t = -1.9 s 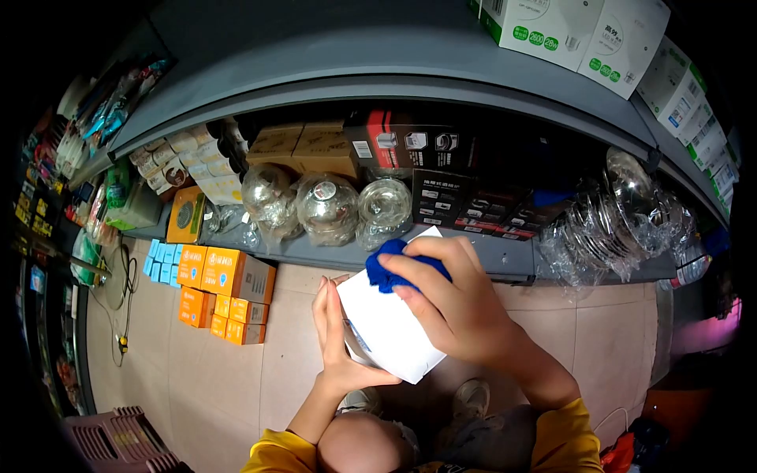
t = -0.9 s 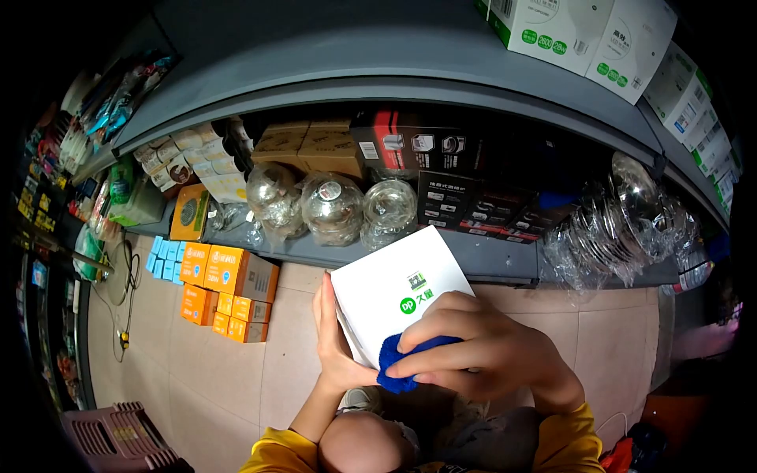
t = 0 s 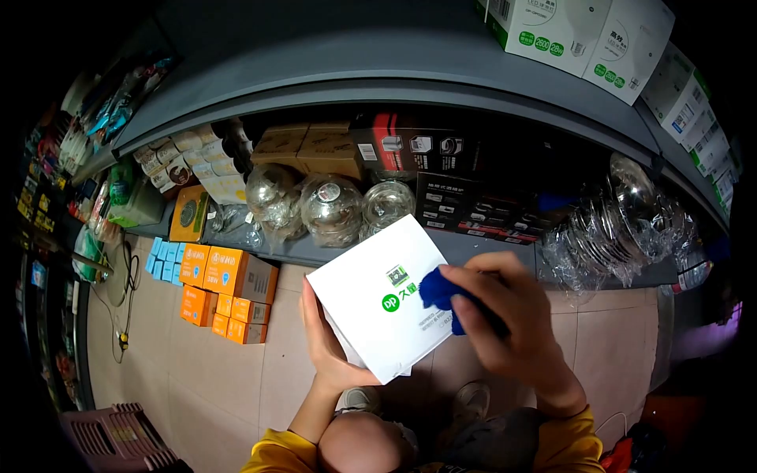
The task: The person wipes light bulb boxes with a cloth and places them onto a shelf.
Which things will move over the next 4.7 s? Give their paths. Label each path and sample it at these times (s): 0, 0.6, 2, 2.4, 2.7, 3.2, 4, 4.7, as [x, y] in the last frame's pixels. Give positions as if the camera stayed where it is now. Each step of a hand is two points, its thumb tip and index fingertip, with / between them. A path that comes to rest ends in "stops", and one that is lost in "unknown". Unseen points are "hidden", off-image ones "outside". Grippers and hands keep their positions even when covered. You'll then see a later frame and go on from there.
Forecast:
large white light bulb box: [381, 302] [390, 304] [342, 281] [346, 290] [351, 291] [357, 295] [357, 217] [404, 16]
blue cloth: [447, 296] [429, 360] [486, 258] [433, 257] [424, 245] hidden hidden [450, 250]
left hand: [402, 372]/[310, 278] [405, 365]/[306, 280] [351, 328]/[276, 287] [328, 317]/[295, 285] [329, 316]/[304, 283] [331, 321]/[308, 284] [261, 337]/[254, 194] outside
right hand: [459, 307]/[451, 269] [439, 371]/[413, 359] [486, 233]/[470, 230] [429, 255]/[432, 244] [428, 256]/[428, 235] [420, 258]/[408, 234] [425, 368]/[453, 176] outside

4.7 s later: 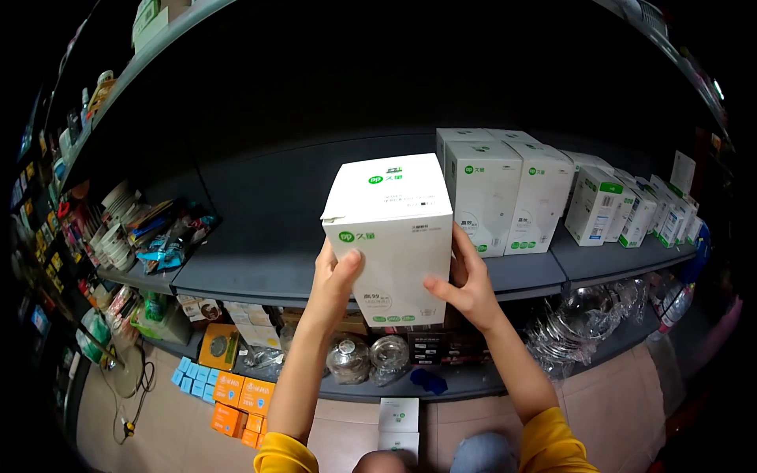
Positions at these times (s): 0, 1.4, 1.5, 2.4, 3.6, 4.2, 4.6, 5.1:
large white light bulb box: [392, 242] [409, 228] [410, 228] [404, 228] stops
blue cloth: [428, 381] [428, 381] [428, 381] [428, 381] [426, 379] [419, 401] [413, 412] [414, 405]
left hand: [358, 251]/[357, 222] [400, 290]/[374, 252] [401, 289]/[373, 251] [398, 275]/[373, 242] [371, 399]/[368, 383] [417, 378]/[418, 380] [404, 381]/[407, 395] [398, 379]/[396, 386]
right hand: [424, 282]/[441, 216] [438, 296]/[452, 258] [437, 297]/[451, 259] [427, 271]/[453, 264] [434, 380]/[445, 374] [420, 393]/[426, 393] [414, 414]/[415, 410] [415, 412]/[418, 405]

